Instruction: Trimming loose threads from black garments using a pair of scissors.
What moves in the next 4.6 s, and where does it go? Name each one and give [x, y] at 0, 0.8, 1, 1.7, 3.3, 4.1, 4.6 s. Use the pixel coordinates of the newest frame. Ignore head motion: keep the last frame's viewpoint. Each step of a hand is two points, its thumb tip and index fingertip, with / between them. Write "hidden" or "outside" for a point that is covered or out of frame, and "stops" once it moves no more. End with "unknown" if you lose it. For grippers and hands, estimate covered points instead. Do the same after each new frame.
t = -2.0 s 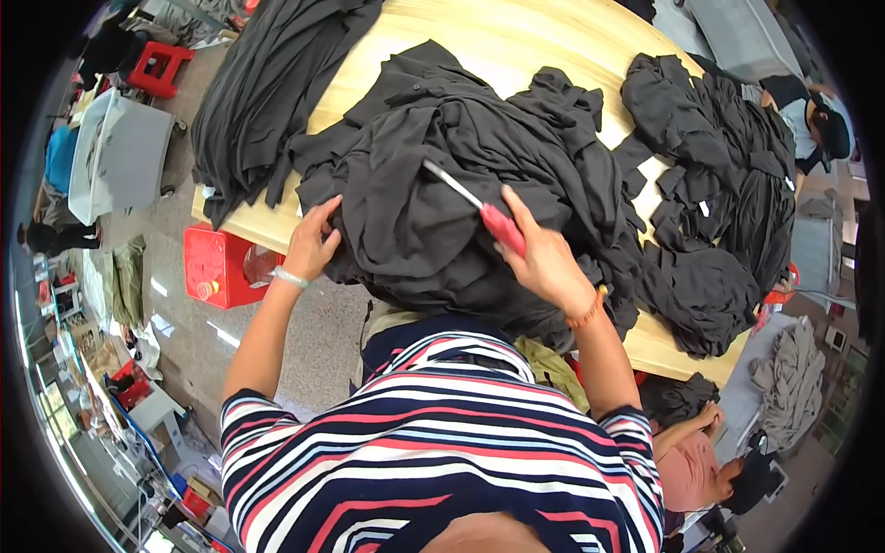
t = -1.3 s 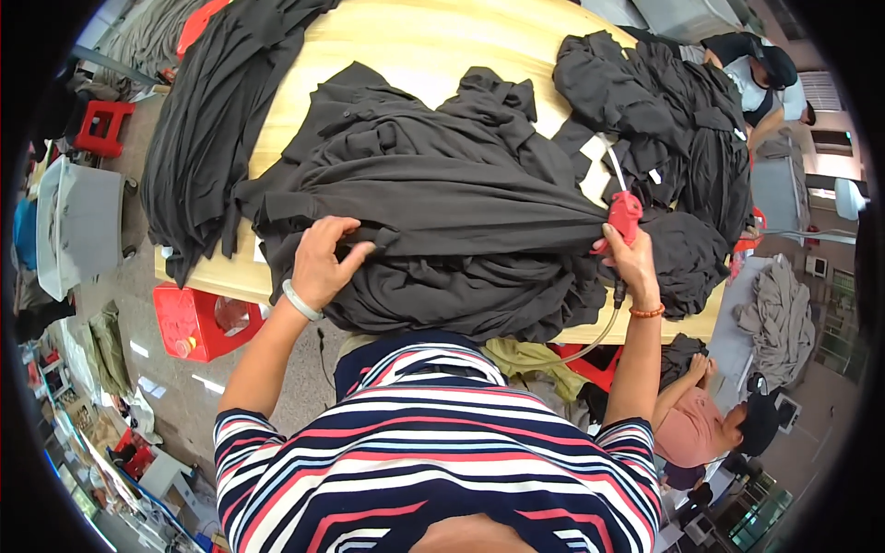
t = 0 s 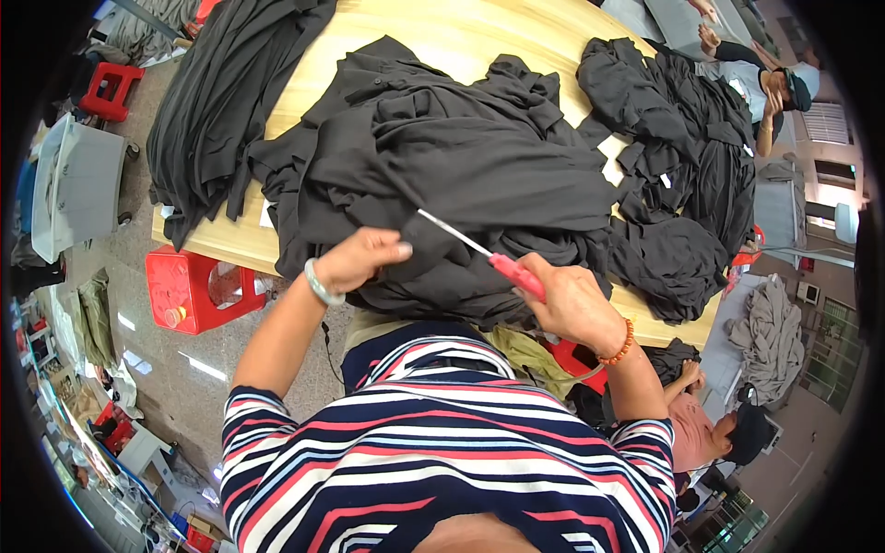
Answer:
red-handled tool with long metal tip: [509, 270] [464, 205] [504, 254] [472, 284] [709, 295] [535, 145] [598, 226]
black garment: [456, 187] [450, 162] [445, 177] [463, 180] [664, 249] [672, 258] [672, 258]
black garment: hidden hidden hidden hidden [526, 202] [472, 138] [472, 158]
left hand: [403, 244]/[413, 250] [392, 173]/[411, 182] [385, 172]/[409, 187] [349, 224]/[342, 193] [554, 270]/[553, 261] [393, 139]/[389, 110] [344, 144]/[342, 145]
right hand: [520, 294]/[523, 272] [488, 230]/[496, 212] [520, 277]/[524, 252] [498, 300]/[503, 286] [703, 303]/[704, 301] [531, 168]/[540, 144] [587, 238]/[589, 231]

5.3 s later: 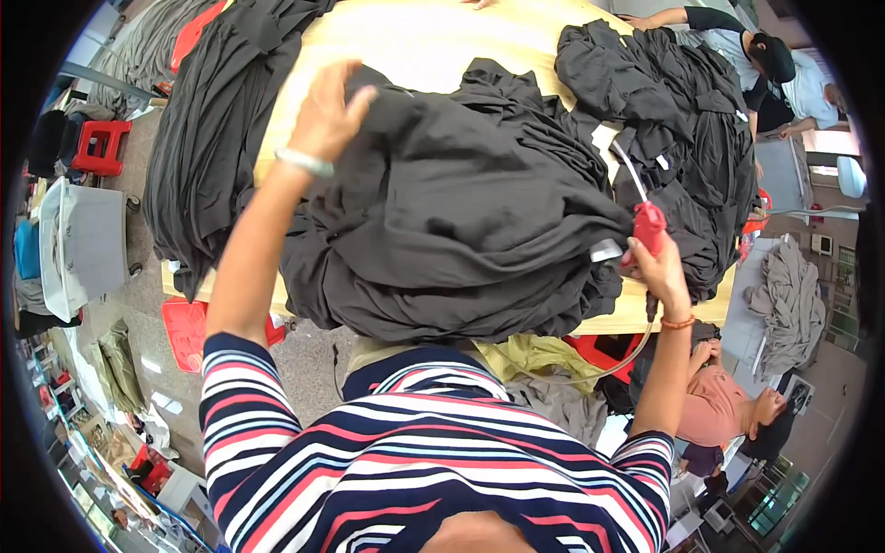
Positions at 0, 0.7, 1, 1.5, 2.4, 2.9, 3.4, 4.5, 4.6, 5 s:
red-handled tool with long metal tip: [647, 224] [555, 296] [475, 334] [506, 310] [489, 260] [434, 309] [718, 321] [546, 146] [544, 151] [644, 257]
black garment: [470, 194] [463, 223] [464, 226] [467, 221] [476, 215] [531, 228] [694, 254] [673, 231] stops
black garment: hidden hidden hidden hidden hidden hidden [555, 216] [472, 186] [470, 190] [507, 204]
left hand: [363, 95]/[353, 71] [374, 260]/[375, 269] [368, 253]/[374, 250] [386, 296]/[380, 293] [401, 215]/[409, 209] [395, 266]/[399, 253] [577, 351]/[591, 335] [393, 278]/[398, 246] [392, 263]/[384, 226] [398, 330]/[393, 312]
right hand: [631, 243]/[632, 239] [556, 316]/[563, 302] [499, 344]/[502, 326] [517, 326]/[516, 307] [506, 291]/[515, 271] [470, 318]/[466, 301] [707, 278]/[714, 275] [543, 163]/[547, 148] [540, 169]/[544, 164] [632, 267]/[636, 247]

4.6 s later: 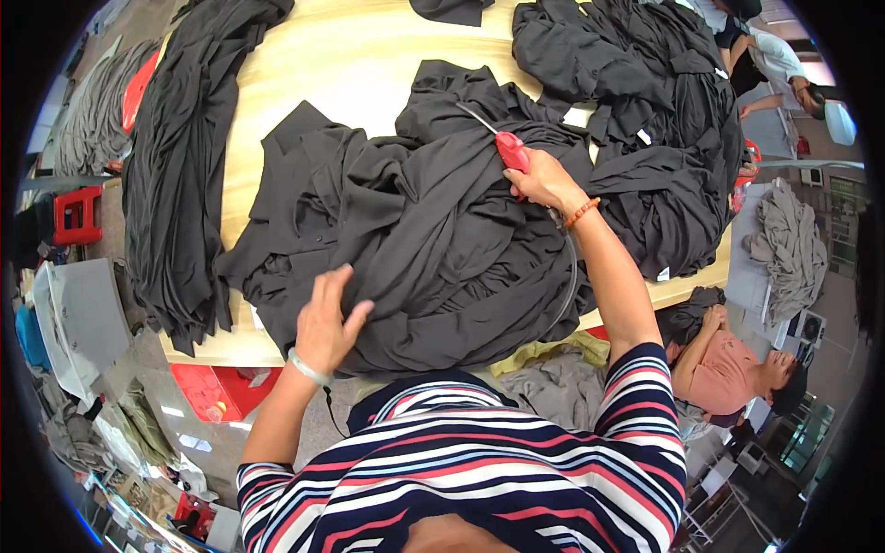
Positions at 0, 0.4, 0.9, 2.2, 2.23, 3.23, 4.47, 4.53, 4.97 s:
red-handled tool with long metal tip: [510, 152] [634, 248] [574, 282] [526, 291] [527, 288] [476, 241] [541, 329] [536, 329] [498, 291]
black garment: [436, 221] [475, 234] [481, 227] [467, 213] [467, 213] [463, 207] [451, 184] [442, 179] [516, 220]
left hand: [372, 311]/[356, 276] [393, 374]/[385, 358] [432, 197]/[440, 195] [346, 220]/[349, 197] [333, 219]/[337, 198] [388, 236]/[379, 205] [321, 224]/[311, 217] [316, 224]/[309, 216] [492, 354]/[509, 349]
right hand: [509, 174]/[513, 165] [622, 260]/[624, 238] [575, 301]/[571, 269] [533, 311]/[525, 286] [534, 308]/[528, 283] [495, 267]/[495, 246] [550, 344]/[548, 326] [548, 342]/[545, 325] [515, 304]/[500, 263]

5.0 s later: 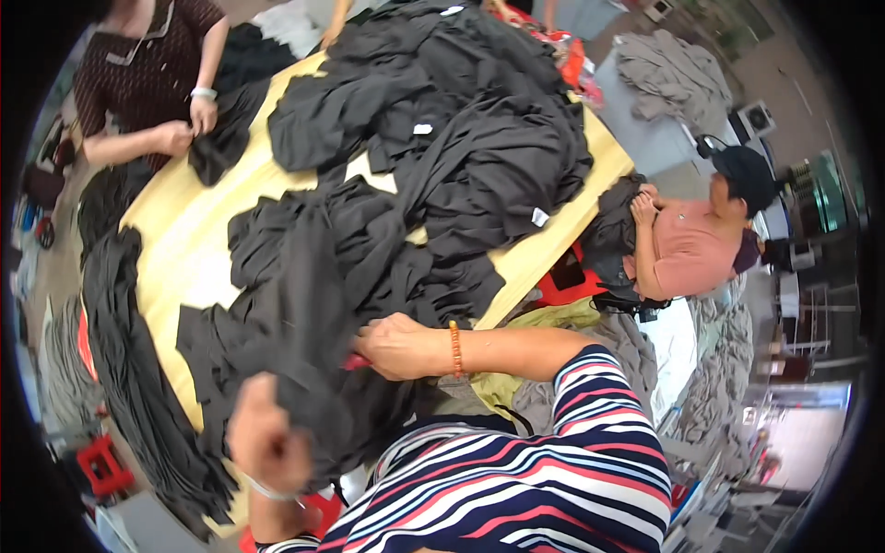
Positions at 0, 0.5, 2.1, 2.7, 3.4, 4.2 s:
red-handled tool with long metal tip: [355, 361] [574, 134] [424, 265] [399, 288] [398, 372] [403, 386]
black garment: [315, 304] [435, 163] [482, 176] stops
black garment: hidden [300, 359] [292, 240] [304, 347] [313, 335] [324, 342]
left hand: [294, 423]/[288, 416] [439, 383]/[433, 370] [232, 264]/[236, 257] [264, 408]/[262, 395] [288, 391]/[281, 384] [274, 390]/[276, 378]
right hand: [378, 360]/[342, 339] [564, 120]/[564, 128] [418, 286]/[413, 251] [398, 309]/[383, 277] [416, 380]/[379, 351] [427, 393]/[390, 368]

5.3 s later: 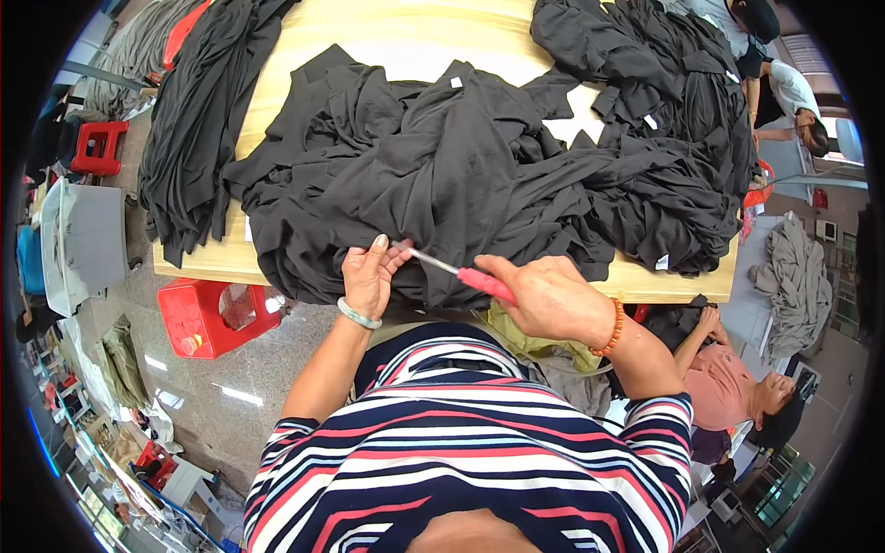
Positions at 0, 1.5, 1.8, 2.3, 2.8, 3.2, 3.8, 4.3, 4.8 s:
red-handled tool with long metal tip: [480, 282] [509, 250] [499, 236] [547, 201] [469, 299] [643, 140] [527, 200] [460, 220] [489, 225]
black garment: [436, 187] [418, 204] [403, 206] [403, 213] [414, 209] [465, 182] [438, 171] [438, 165] [434, 177]
left hand: [380, 236]/[381, 238] [303, 260]/[298, 223] [282, 205]/[283, 199] [277, 226]/[256, 212] [254, 251]/[258, 253] [285, 163]/[282, 146] [338, 166]/[338, 175] [348, 168]/[344, 171] [342, 228]/[328, 209]
right hand: [501, 299]/[487, 263] [511, 263]/[502, 222] [499, 249]/[499, 230] [529, 222]/[523, 196] [484, 304]/[473, 287] [616, 151]/[622, 138] [514, 210]/[518, 209] [470, 233]/[482, 221] [489, 238]/[499, 228]

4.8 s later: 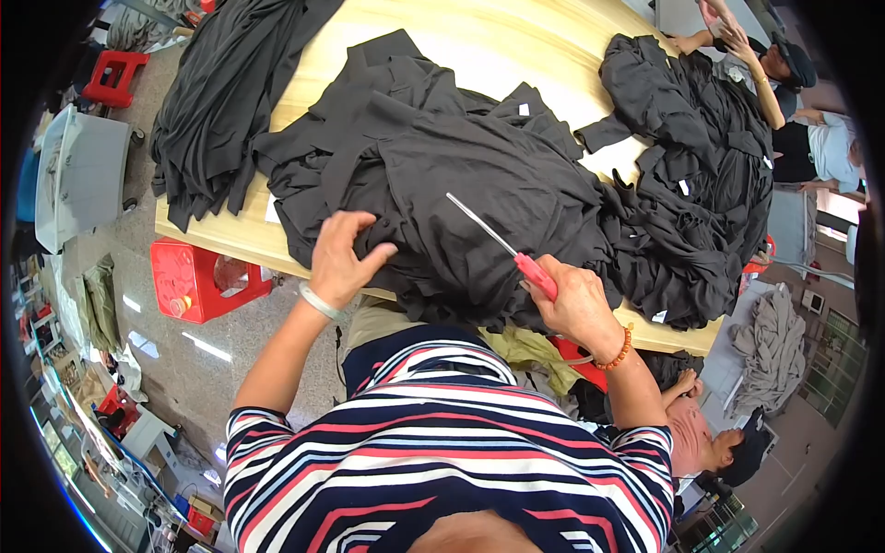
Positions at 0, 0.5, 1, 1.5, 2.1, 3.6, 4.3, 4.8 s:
red-handled tool with long metal tip: [532, 272] [515, 298] [515, 310] [506, 313] [503, 317] [547, 193] [576, 204] [665, 242]
black garment: [484, 207] [476, 208] [481, 211] [489, 207] [496, 214] [449, 208] [450, 201] [529, 204]
left hand: [379, 238]/[368, 215] [363, 218]/[380, 218] [368, 247]/[379, 231] [392, 245]/[406, 235] [359, 204]/[385, 189] [392, 168]/[392, 149] [341, 264]/[335, 237] [387, 250]/[395, 237]
right hand: [530, 285]/[541, 277] [521, 311]/[529, 301] [526, 324]/[530, 310] [525, 324]/[535, 312] [522, 337]/[528, 322] [545, 210]/[546, 166] [552, 217]/[560, 226] [644, 246]/[648, 244]

